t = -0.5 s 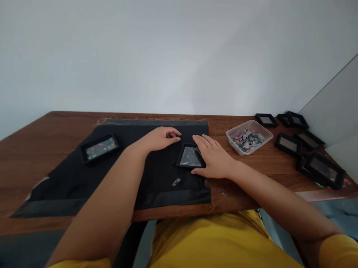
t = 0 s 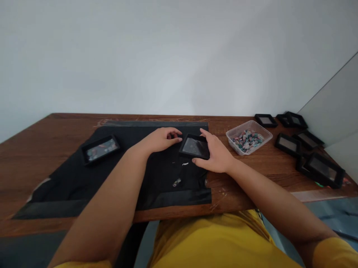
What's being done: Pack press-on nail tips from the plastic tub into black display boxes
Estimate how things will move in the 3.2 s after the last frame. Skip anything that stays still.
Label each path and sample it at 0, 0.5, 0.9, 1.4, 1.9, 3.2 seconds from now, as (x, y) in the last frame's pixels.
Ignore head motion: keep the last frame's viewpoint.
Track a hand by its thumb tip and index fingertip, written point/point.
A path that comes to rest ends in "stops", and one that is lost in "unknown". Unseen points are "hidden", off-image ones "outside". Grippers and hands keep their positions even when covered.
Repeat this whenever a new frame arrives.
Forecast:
black hinged display box with clear window: (195, 147) (198, 139) (196, 141) (197, 139) (198, 140) (198, 142)
left hand: (182, 139)/(182, 135) (194, 147)/(198, 123) (192, 152)/(199, 123) (195, 149)/(200, 124) (197, 144)/(200, 130) (187, 151)/(198, 129)
right hand: (192, 160)/(198, 129) (192, 151)/(204, 127) (191, 160)/(200, 127) (194, 157)/(203, 127) (191, 154)/(203, 129) (209, 128)/(203, 133)

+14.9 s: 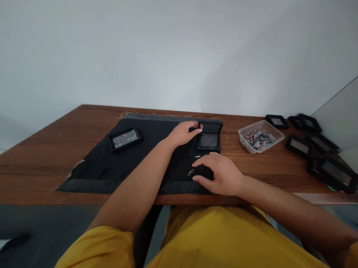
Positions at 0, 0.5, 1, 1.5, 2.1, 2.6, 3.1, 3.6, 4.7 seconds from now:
pale pink press-on nail tip: hidden hidden hidden hidden hidden (192, 135) (192, 135) (192, 135) (205, 136)
left hand: (201, 129)/(202, 129) (201, 129)/(202, 128) (200, 128)/(202, 128) (200, 129)/(202, 128) (201, 129)/(201, 130) (180, 123)/(184, 119) (179, 136)/(181, 135) (192, 136)/(193, 134) (204, 136)/(202, 137)
right hand: (193, 178)/(191, 168) (191, 173)/(184, 161) (195, 176)/(182, 166) (189, 176)/(177, 164) (187, 175)/(171, 167) (209, 138)/(202, 137) (215, 140)/(208, 141) (213, 142)/(207, 145) (207, 140)/(204, 132)

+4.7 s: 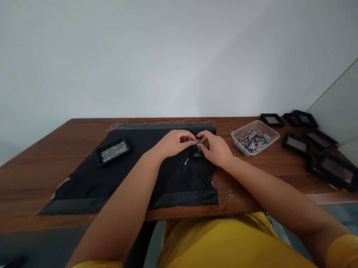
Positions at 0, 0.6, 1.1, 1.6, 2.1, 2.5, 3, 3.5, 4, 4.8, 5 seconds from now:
right hand: (200, 146)/(197, 138) (199, 144)/(197, 141) (201, 143)/(198, 142) (201, 141)/(200, 142) (201, 143)/(199, 144) (200, 143)/(198, 141) (202, 143)/(200, 138) (205, 139)/(202, 136) (213, 138)/(205, 133) (212, 139)/(207, 138) (210, 139)/(205, 137)

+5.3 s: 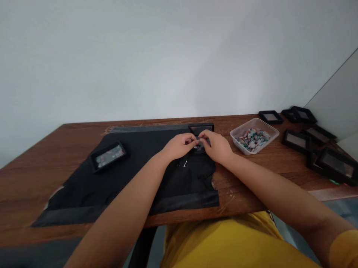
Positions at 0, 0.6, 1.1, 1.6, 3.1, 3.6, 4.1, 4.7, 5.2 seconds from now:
left hand: (199, 142)/(194, 146) (196, 145)/(195, 146) (196, 145)/(199, 146) (197, 146)/(199, 146) (198, 146)/(198, 144) (198, 146)/(198, 144) (198, 145)/(197, 146) (199, 148)/(197, 146) (200, 150)/(198, 147)
right hand: (202, 140)/(199, 138) (201, 141)/(201, 141) (205, 142)/(199, 144) (203, 147)/(200, 145) (201, 148)/(200, 147) (200, 147)/(201, 146) (201, 144)/(203, 145) (203, 142)/(202, 142) (204, 142)/(203, 142)

